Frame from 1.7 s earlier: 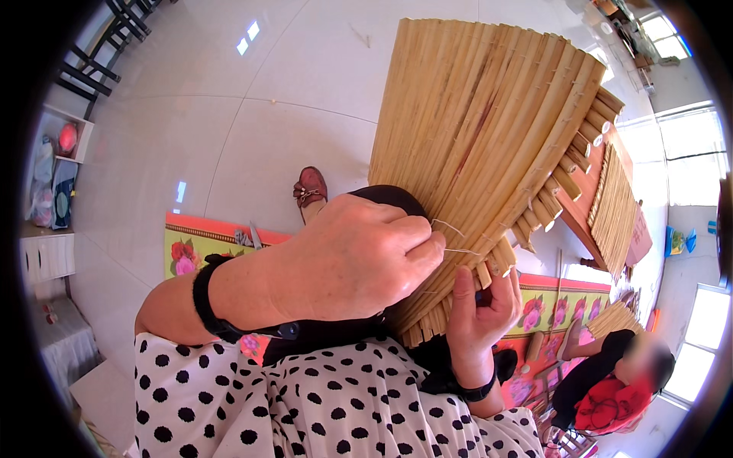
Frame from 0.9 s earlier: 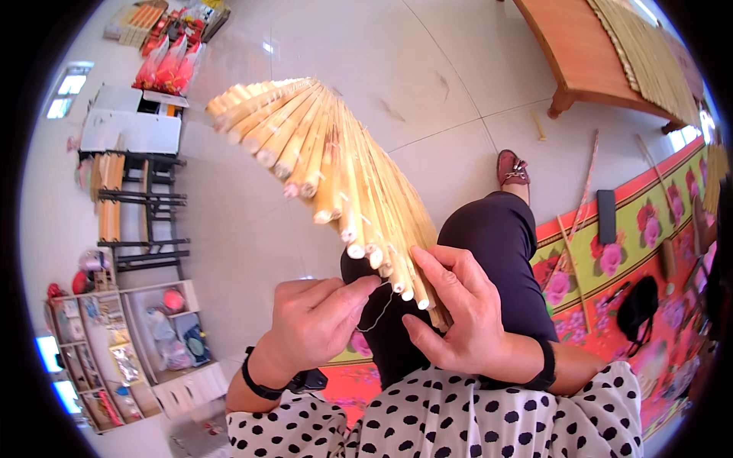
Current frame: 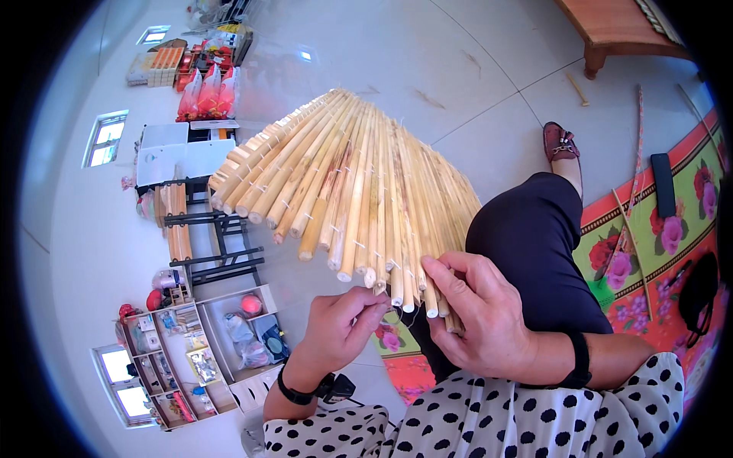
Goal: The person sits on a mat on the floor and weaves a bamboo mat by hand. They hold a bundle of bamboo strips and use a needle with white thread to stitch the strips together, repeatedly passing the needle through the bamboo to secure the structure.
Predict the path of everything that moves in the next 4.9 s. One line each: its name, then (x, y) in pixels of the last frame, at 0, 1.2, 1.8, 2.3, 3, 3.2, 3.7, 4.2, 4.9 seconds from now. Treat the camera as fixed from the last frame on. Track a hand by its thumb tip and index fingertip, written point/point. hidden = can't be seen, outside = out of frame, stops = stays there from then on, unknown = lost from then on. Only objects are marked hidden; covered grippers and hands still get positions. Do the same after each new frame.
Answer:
woven bamboo mat: (357, 197) (370, 188) (371, 189) (372, 190) (342, 208) (342, 208) (340, 202) (340, 204) (343, 217)
needle with white thread: (384, 298) (379, 298) hidden hidden (387, 316) (385, 317) (392, 314) (394, 309) (385, 318)
gold ring thimble: hidden hidden hidden hidden (348, 315) (356, 319) (374, 315) (377, 313) (374, 328)
left hand: (381, 309)/(382, 302) (377, 310)/(384, 297) (379, 307)/(384, 292) (388, 305)/(388, 289) (350, 327)/(328, 287) (358, 331)/(338, 292) (373, 326)/(357, 287) (375, 323)/(359, 288) (370, 337)/(359, 308)
right hand: (441, 318)/(428, 260) (446, 317)/(428, 257) (447, 320)/(424, 257) (446, 320)/(422, 260) (458, 302)/(437, 253) (457, 301)/(439, 249) (461, 301)/(442, 249) (465, 299)/(443, 247) (460, 309)/(446, 252)

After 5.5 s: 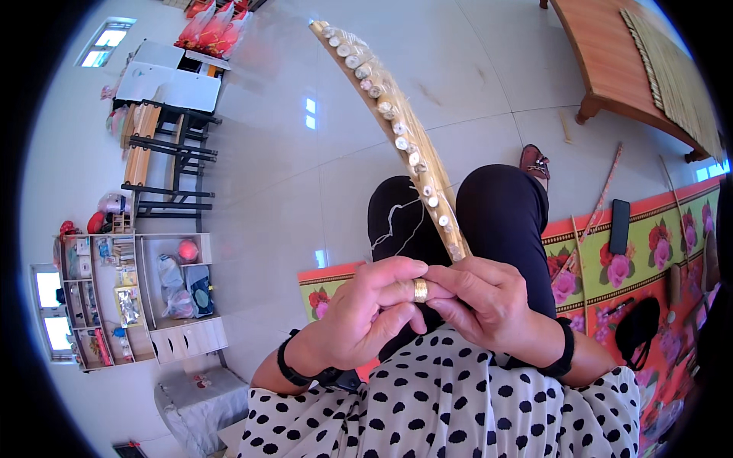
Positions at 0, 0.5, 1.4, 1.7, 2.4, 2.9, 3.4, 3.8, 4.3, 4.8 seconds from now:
gold ring thimble: (420, 291) (427, 297) (425, 301) (424, 303) (438, 287) (430, 295) (425, 298) (382, 272) (322, 271) (353, 243)
left hand: (407, 310)/(415, 264) (406, 328)/(425, 276) (409, 338)/(448, 300) (410, 330)/(439, 284) (388, 330)/(420, 288) (399, 334)/(420, 317) (403, 333)/(421, 308) (359, 302)/(363, 257) (295, 274)/(302, 242) (269, 279)/(325, 220)
right hand: (429, 303)/(426, 269) (435, 304)/(428, 279) (430, 311)/(430, 289) (429, 323)/(425, 282) (430, 295)/(432, 269) (422, 308)/(425, 277) (418, 310)/(420, 278) (475, 260)/(471, 237) (481, 259)/(475, 251) (467, 276)/(465, 257)

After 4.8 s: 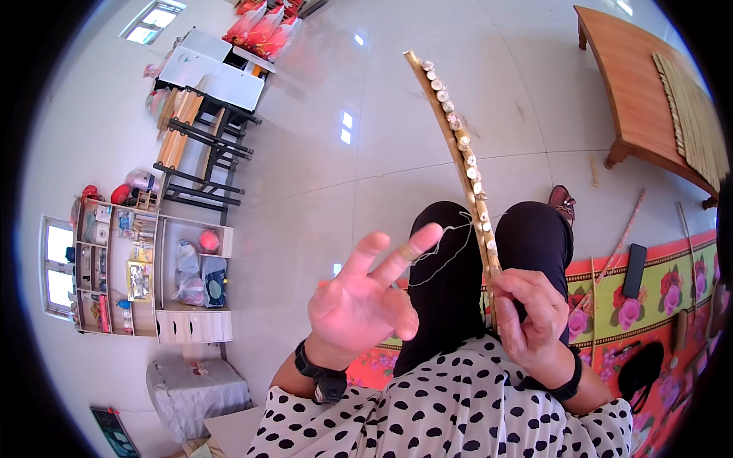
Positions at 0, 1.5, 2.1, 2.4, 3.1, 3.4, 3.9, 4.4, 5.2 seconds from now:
gold ring thimble: (408, 253) (469, 325) (457, 306) (458, 310) (460, 305) (463, 311) (463, 316) (477, 307) (469, 317)
left hand: (323, 275)/(385, 229) (428, 354)/(439, 344) (451, 305)/(456, 293) (453, 310)/(452, 296) (455, 300)/(458, 289) (455, 307)/(452, 300) (455, 311)/(446, 306) (437, 330)/(426, 328) (440, 341)/(439, 348)
right hand: (497, 297)/(499, 279) (457, 346)/(462, 310) (455, 320)/(460, 293) (454, 318)/(461, 303) (462, 312)/(467, 289) (458, 320)/(459, 294) (459, 327)/(459, 302) (472, 313)/(474, 292) (461, 327)/(464, 305)

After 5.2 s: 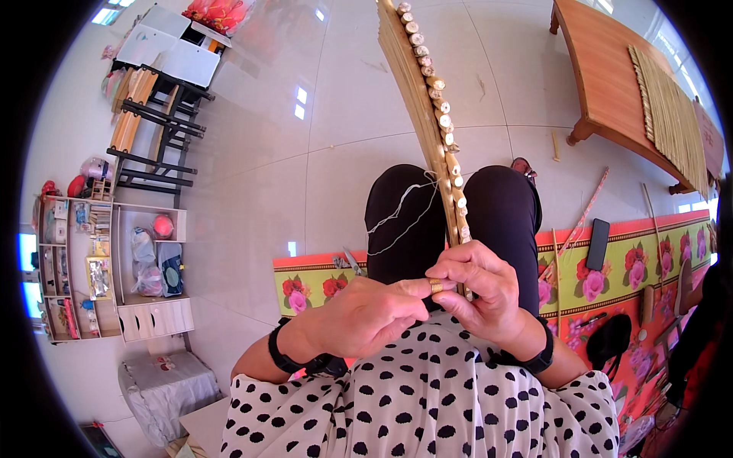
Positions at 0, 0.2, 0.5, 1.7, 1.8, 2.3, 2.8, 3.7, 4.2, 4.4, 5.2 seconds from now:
woven bamboo mat: (435, 114) (435, 114) (435, 114) (435, 114) (435, 114) (435, 114) (435, 114) (454, 95) (451, 94) stops
needle with white thread: (368, 235) (368, 235) (368, 235) (368, 235) (368, 235) (368, 235) (386, 219) (384, 201) (367, 208) (368, 206) (373, 204)
gold ring thimble: (436, 285) (430, 284) (416, 269) (438, 274) (437, 275) (438, 279) (397, 221) hidden hidden hidden hidden
left hand: (406, 313)/(406, 320) (405, 316)/(415, 314) (386, 305)/(393, 268) (407, 328)/(427, 322) (399, 326)/(420, 313) (396, 326)/(414, 302) (393, 256)/(397, 242) (402, 199)/(404, 192) (396, 206)/(402, 194) (399, 204)/(407, 192) (403, 199)/(405, 188)
right hand: (428, 297)/(431, 272) (425, 295)/(426, 267) (428, 283)/(438, 247) (438, 282)/(441, 257) (435, 283)/(440, 256) (434, 285)/(441, 259) (471, 258)/(478, 231) (437, 236)/(460, 178) (435, 235)/(456, 176) (437, 233)/(456, 176) (441, 227)/(456, 177)

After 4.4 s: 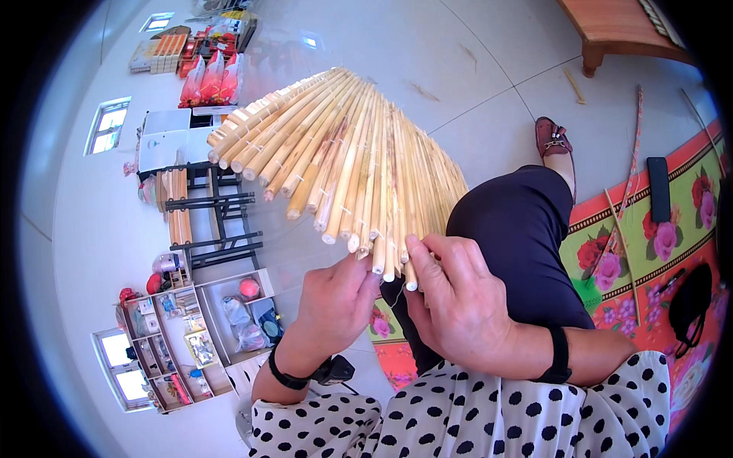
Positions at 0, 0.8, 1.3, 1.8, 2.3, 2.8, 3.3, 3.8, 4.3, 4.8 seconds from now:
woven bamboo mat: (349, 166) (347, 173) (349, 172) (351, 172) (336, 182) (344, 222) (220, 237) (232, 232) (305, 217) (478, 146)
needle with white thread: (373, 263) (378, 259) (372, 262) (367, 261) (379, 270) (364, 288) (333, 312) (338, 311) hidden hidden
left hand: (375, 276)/(379, 262) (381, 267)/(377, 258) (380, 268)/(364, 263) (379, 272)/(364, 237) (342, 257)/(320, 234) (249, 207)/(250, 168) (233, 330)/(218, 313) (255, 332)/(244, 327) (297, 314)/(275, 283) (455, 311)/(430, 252)
right hand: (422, 292)/(412, 237) (424, 285)/(416, 235) (425, 292)/(414, 239) (423, 296)/(410, 245) (425, 280)/(408, 237) (414, 285)/(390, 257) (398, 285)/(351, 272) (415, 334)/(428, 326) (422, 249)/(416, 219) (526, 197)/(523, 166)

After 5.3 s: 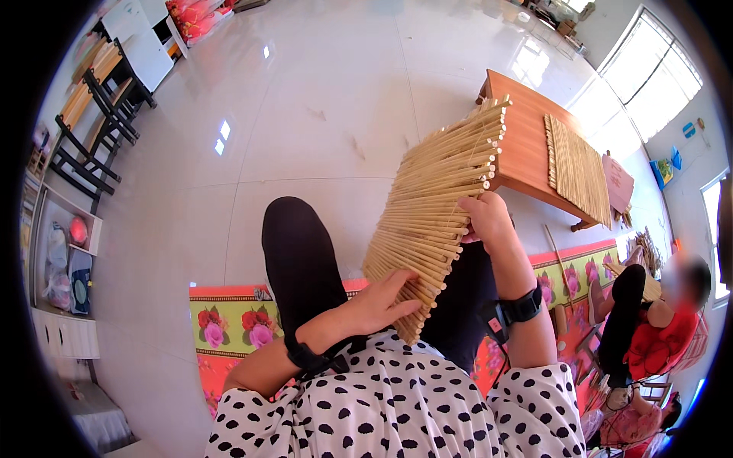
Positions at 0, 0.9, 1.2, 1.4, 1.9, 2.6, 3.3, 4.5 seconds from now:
woven bamboo mat: (438, 206) (436, 182) (438, 179) (436, 178) (427, 174) stops
needle with white thread: hidden (422, 258) (434, 253) (432, 253) (422, 248) (349, 259) hidden hidden
small gray metal tool: hidden (261, 292) (261, 292) (261, 292) (261, 292) (261, 292) (261, 292) (228, 235)
left hand: (416, 304)/(414, 274) (416, 266)/(420, 255) (429, 258)/(431, 256) (425, 258)/(427, 256) (398, 252)/(395, 246) (317, 256)/(318, 251) (265, 315)/(260, 306) (207, 220)/(218, 227)
right hand: (460, 198)/(455, 204) (448, 221)/(452, 211) (449, 220)/(451, 215) (450, 219)/(454, 213) (437, 207)/(446, 216) (427, 230)/(436, 230) (490, 214)/(490, 214) (442, 215)/(450, 217)

